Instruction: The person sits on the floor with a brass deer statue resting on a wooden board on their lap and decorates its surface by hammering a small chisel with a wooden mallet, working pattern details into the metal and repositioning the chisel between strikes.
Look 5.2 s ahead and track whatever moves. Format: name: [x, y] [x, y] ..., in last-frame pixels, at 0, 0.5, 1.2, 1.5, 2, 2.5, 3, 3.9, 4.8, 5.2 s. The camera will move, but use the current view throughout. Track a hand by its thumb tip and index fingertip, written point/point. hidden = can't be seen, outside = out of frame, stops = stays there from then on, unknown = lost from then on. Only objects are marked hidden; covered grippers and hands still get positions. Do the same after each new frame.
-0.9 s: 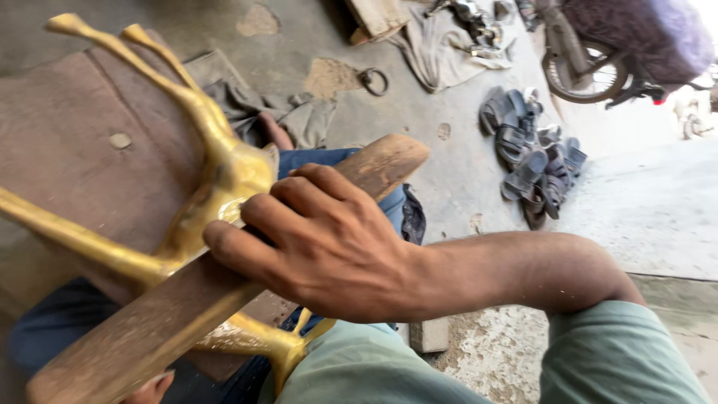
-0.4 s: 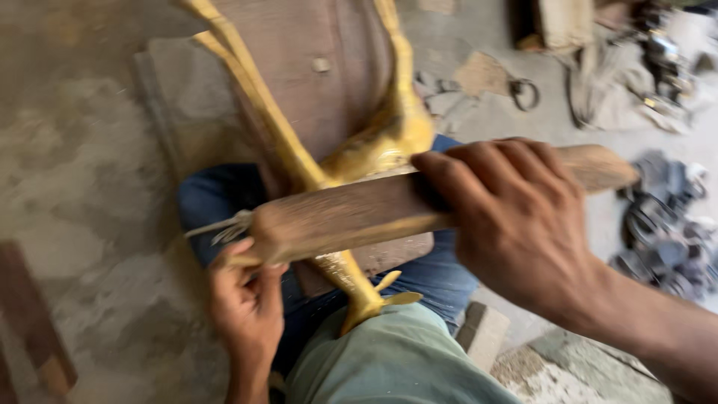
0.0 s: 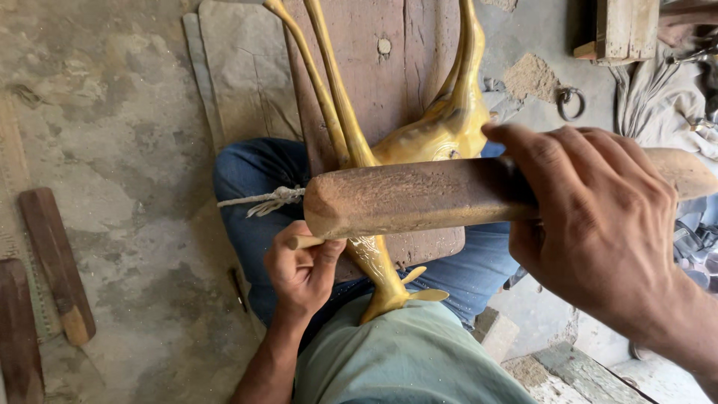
wooden mallet: [510, 189] [455, 174] [420, 180] [427, 177] [437, 167] [429, 179] [441, 174] [434, 180] [438, 165] [435, 176]
left hand: [337, 238]/[316, 225] [343, 244]/[337, 220] [349, 244]/[347, 230] [352, 247]/[347, 228] [351, 245]/[351, 224] [348, 247]/[343, 228] [348, 246]/[344, 229] [344, 242]/[341, 220] [349, 251]/[341, 222] [346, 246]/[342, 227]
right hand: [533, 199]/[503, 128] [474, 180]/[431, 124] [457, 179]/[407, 127] [431, 166]/[398, 131] [465, 172]/[434, 138] [444, 173]/[433, 130] [449, 167]/[423, 124] [452, 179]/[442, 129] [467, 181]/[445, 135] [443, 177]/[425, 128]

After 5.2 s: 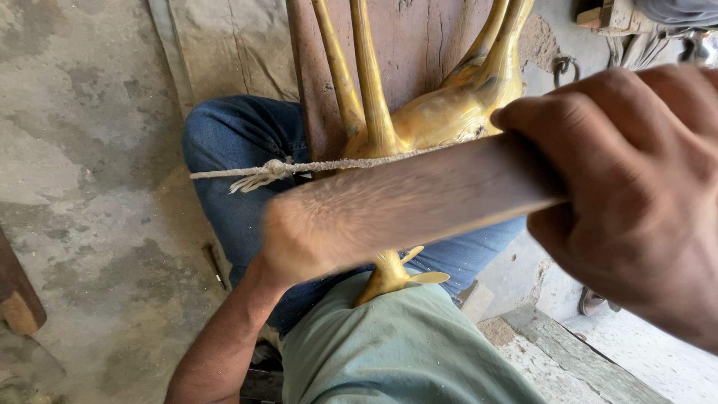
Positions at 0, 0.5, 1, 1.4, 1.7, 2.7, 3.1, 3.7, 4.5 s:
wooden mallet: [505, 174] [496, 177] [527, 175] [536, 180] [538, 186] [520, 182] [515, 208] [560, 217] [550, 223]
small chisel: hidden hidden [302, 229] [340, 233] hidden hidden hidden [333, 235] [324, 285]
left hand: [350, 231]/[350, 211] [348, 231]/[351, 214] [338, 223]/[316, 203] [365, 230]/[346, 217] [359, 227]/[349, 216] [358, 227]/[348, 219] [354, 231]/[345, 220] [351, 231]/[340, 226] [354, 284]/[331, 277]
right hand: [509, 173]/[504, 112] [521, 167]/[516, 132] [567, 183]/[539, 121] [576, 201]/[561, 132] [569, 187]/[559, 124] [539, 183]/[544, 120] [537, 196]/[530, 141] [560, 208]/[573, 173] [521, 228]/[532, 220]

